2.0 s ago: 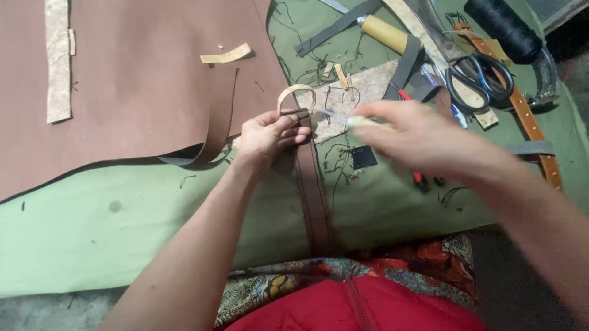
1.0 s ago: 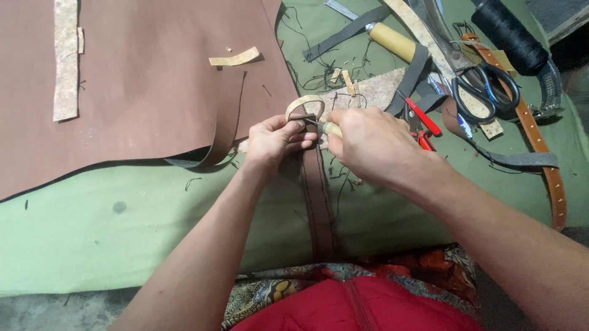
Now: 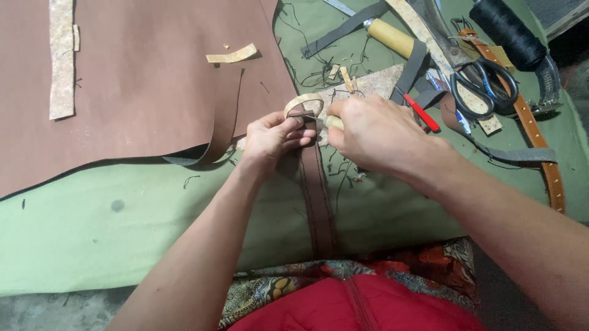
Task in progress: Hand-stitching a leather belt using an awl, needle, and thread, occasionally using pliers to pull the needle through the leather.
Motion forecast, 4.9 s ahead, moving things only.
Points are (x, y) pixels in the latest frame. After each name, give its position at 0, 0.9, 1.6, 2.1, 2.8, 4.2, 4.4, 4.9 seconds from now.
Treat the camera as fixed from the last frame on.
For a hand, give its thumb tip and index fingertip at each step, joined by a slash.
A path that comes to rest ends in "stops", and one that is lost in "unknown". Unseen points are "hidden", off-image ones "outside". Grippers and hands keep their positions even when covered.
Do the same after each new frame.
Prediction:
wooden-handled awl: (334, 122) (337, 123) (336, 121) (332, 122) (333, 138) (320, 137) (316, 134) (321, 139)
right hand: (334, 126)/(339, 134) (336, 129)/(334, 129) (334, 128)/(335, 130) (332, 124)/(338, 133) (326, 123)/(321, 140) (318, 144)/(321, 132) (316, 132)/(312, 141) (318, 137)/(319, 137)

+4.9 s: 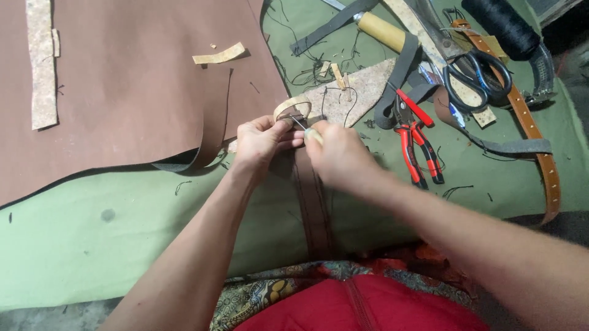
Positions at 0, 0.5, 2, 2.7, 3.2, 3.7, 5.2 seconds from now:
wooden-handled awl: (314, 137) (315, 136) (311, 139) (325, 144) (310, 134) (311, 140) (319, 151)
right hand: (311, 136)/(312, 135) (311, 136)/(311, 131) (305, 141)/(309, 139) (318, 147)/(325, 153) (308, 133)/(306, 151) (301, 145)/(319, 150) (311, 131)/(303, 150)

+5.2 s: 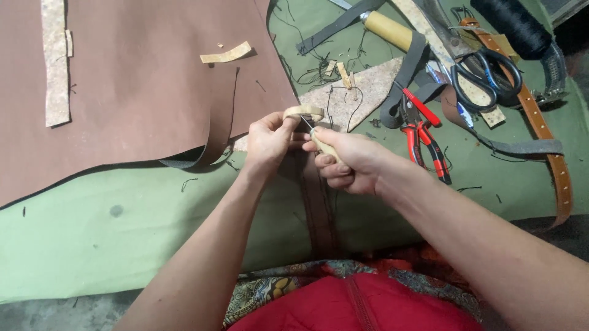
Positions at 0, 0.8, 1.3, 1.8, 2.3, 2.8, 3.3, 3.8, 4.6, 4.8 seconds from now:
brown leather belt with beige loop: (314, 182) (315, 182) (312, 183) (319, 177) (324, 182) (325, 180) (336, 174) (331, 161) (336, 158) (339, 165)
wooden-handled awl: (325, 149) (337, 147) (357, 170) (358, 166) (354, 181) (374, 169) (392, 160) (397, 117) (385, 126) (377, 139)
left hand: (299, 112)/(300, 116) (308, 117)/(303, 101) (307, 118)/(308, 106) (305, 102)/(307, 108) (317, 99)/(313, 107) (322, 119)/(322, 108) (329, 113)/(323, 96) (328, 91)/(336, 96) (338, 79)/(342, 78) (344, 89)/(340, 79)
right hand: (316, 129)/(309, 147) (325, 157)/(334, 137) (337, 143)/(335, 149) (346, 118)/(328, 137) (336, 120)/(324, 100) (344, 118)/(343, 113) (357, 112)/(358, 125) (377, 79)/(355, 93) (362, 59)/(354, 45) (371, 75)/(362, 64)

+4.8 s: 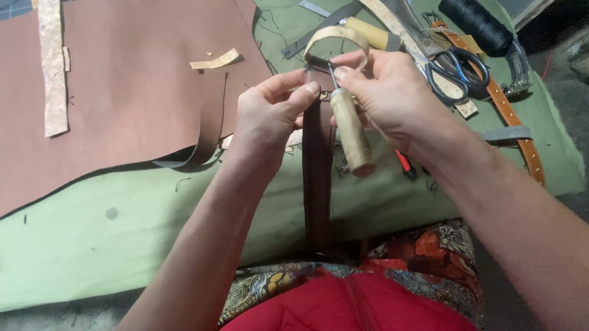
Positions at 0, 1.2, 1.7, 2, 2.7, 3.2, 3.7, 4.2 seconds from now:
brown leather belt with beige loop: (318, 156) (355, 174) (348, 177) (314, 170) (311, 172) (315, 177) (316, 176) (320, 176)
wooden-handled awl: (351, 131) (389, 137) (374, 142) (340, 151) (337, 144) (336, 152) (340, 163) (347, 179)
red thread snips: (394, 99) (394, 99) (394, 99) (394, 99) (400, 91) (408, 91) (352, 90) (359, 92)
left hand: (316, 86)/(313, 78) (371, 95)/(368, 94) (362, 99)/(353, 95) (308, 97)/(304, 88) (295, 107)/(300, 104) (299, 111)/(306, 109) (309, 109)/(317, 102) (325, 106)/(331, 114)
right hand: (339, 72)/(332, 64) (375, 143)/(397, 123) (362, 145)/(368, 145) (390, 122)/(385, 123) (405, 99)/(417, 91) (413, 103)/(426, 108) (347, 94)/(374, 102) (367, 101)/(361, 90)

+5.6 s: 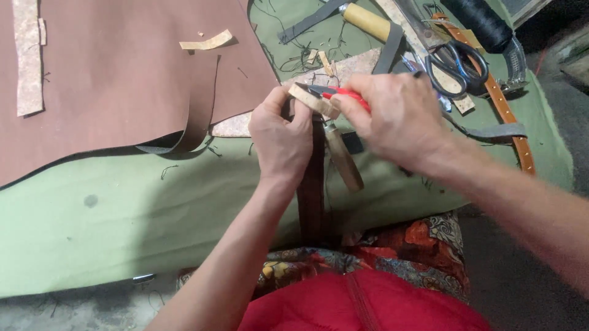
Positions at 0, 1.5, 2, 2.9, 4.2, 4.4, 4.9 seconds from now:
brown leather belt with beige loop: (313, 167) (314, 166) (317, 171) (296, 169) (298, 172) stops
wooden-handled awl: (342, 158) (355, 181) (358, 187) (326, 155) (330, 169) (331, 170) (328, 174)
red thread snips: (342, 97) (339, 115) (333, 118) (396, 62) (325, 110) (324, 111) (317, 111)
left hand: (301, 99)/(310, 104) (311, 95)/(316, 99) (315, 104)/(314, 115) (288, 104)/(293, 108) (295, 108)/(304, 113) (296, 111)/(300, 119) (297, 110)/(300, 121)
right hand: (338, 93)/(351, 113) (335, 92)/(332, 128) (328, 94)/(323, 132) (383, 33)/(382, 76) (314, 112)/(344, 122) (314, 115)/(342, 123) (307, 118)/(336, 121)

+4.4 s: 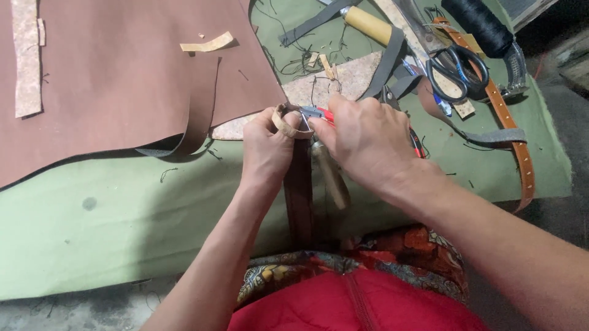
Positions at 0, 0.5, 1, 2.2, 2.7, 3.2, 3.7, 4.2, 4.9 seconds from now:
brown leather belt with beige loop: (298, 177) (297, 179) (299, 179) (301, 180) (301, 181) (301, 184) (293, 182) (290, 184) (302, 211)
wooden-handled awl: (330, 175) (327, 179) (329, 177) (333, 180) (331, 181) (333, 187) (326, 183) (310, 200) (286, 207)
red thread snips: (324, 115) (317, 116) (320, 115) (321, 119) (321, 120) (318, 128) (325, 115) (347, 120) (347, 122)
left hand: (296, 115)/(300, 123) (297, 115)/(300, 125) (294, 117)/(299, 121) (295, 117)/(301, 123) (297, 120)/(301, 123) (298, 129)/(304, 131) (297, 122)/(302, 123) (303, 125)/(316, 137) (302, 138)/(300, 145)
right hand: (314, 120)/(342, 128) (308, 123)/(336, 126) (314, 120)/(340, 125) (311, 124)/(338, 130) (312, 125)/(338, 133) (307, 124)/(333, 143) (313, 118)/(341, 126) (331, 128)/(363, 134) (338, 131)/(359, 123)

